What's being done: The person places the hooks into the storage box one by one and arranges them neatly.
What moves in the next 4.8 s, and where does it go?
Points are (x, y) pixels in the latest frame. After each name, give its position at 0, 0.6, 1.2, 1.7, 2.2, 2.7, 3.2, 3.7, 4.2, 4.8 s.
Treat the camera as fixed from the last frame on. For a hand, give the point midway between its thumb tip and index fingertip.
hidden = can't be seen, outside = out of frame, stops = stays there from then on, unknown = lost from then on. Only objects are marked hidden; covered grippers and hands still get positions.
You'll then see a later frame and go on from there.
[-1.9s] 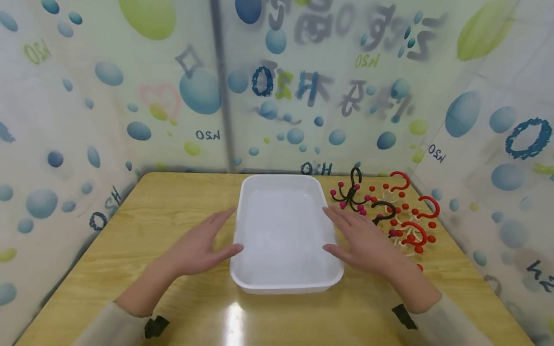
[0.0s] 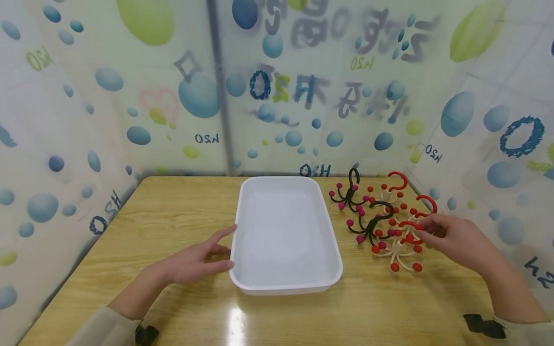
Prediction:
red and cream multi-prong hook: (397, 247) (409, 247) (379, 242) (326, 216) (288, 207) (268, 201) stops
right hand: (413, 234) (419, 231) (390, 219) (333, 191) (288, 183) (268, 180) (265, 178) (271, 176) (291, 172) (337, 189)

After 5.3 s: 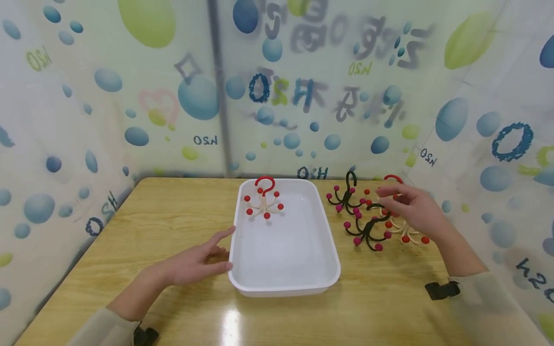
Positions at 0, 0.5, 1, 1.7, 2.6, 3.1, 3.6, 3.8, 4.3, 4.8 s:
black hook with pink tips: (368, 228) (368, 228) (369, 227) (370, 228) (331, 201) (299, 194) (294, 194) (293, 196) stops
right hand: (373, 197) (379, 207) (379, 209) (375, 208) (335, 176) (304, 171) (298, 175) (298, 178) (300, 181) (303, 181)

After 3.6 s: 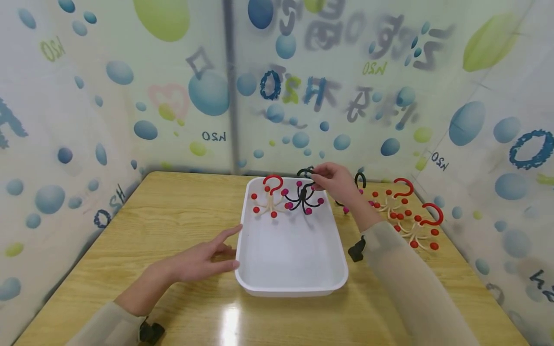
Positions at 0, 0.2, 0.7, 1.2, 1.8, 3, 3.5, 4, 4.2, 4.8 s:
red and cream multi-prong hook: (417, 226) (417, 226) (417, 226) (417, 226) (417, 226) (417, 226) (420, 228) (420, 229) (421, 230) (397, 223)
right hand: (308, 175) (306, 177) (308, 181) (312, 181) (353, 184) (436, 207) (435, 210) (434, 213) (435, 213) (410, 203)

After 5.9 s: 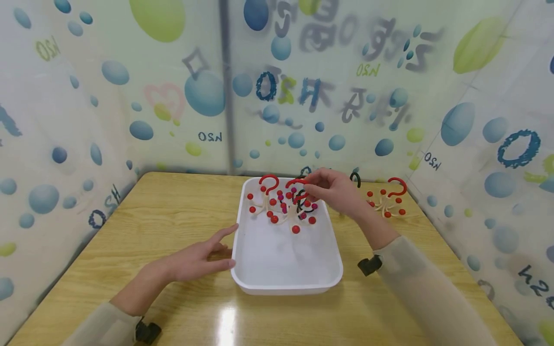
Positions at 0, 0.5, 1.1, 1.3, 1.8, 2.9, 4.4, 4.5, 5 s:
red and cream multi-prong hook: (293, 209) (269, 218) (268, 222) stops
right hand: (300, 186) (273, 196) (269, 203) (269, 203) (279, 200) (349, 207) (395, 189) (396, 189) (404, 191)

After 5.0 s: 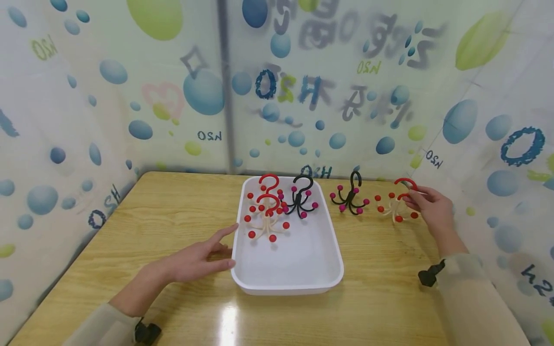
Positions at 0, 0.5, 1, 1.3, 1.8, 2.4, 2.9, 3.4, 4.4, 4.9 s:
red and cream multi-prong hook: (396, 204) (384, 210) (358, 215) (337, 214) (311, 215) (302, 221) stops
right hand: (405, 190) (395, 197) (368, 201) (347, 198) (319, 199) (306, 204) (306, 208) (308, 206) (346, 202) (361, 179)

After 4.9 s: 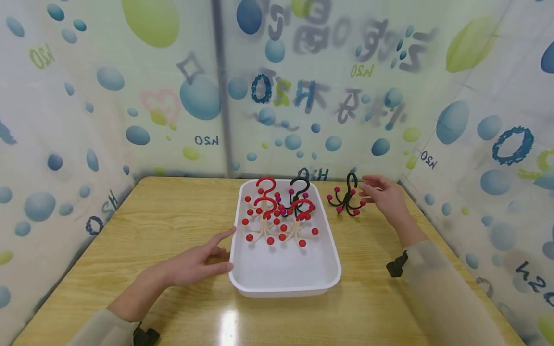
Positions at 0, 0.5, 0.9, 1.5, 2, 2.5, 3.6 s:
black hook with pink tips: (347, 198) (346, 197) (348, 200) (352, 208) (346, 225) (311, 235) hidden
right hand: (357, 180) (349, 178) (355, 180) (363, 186) (356, 198) (319, 208) unknown

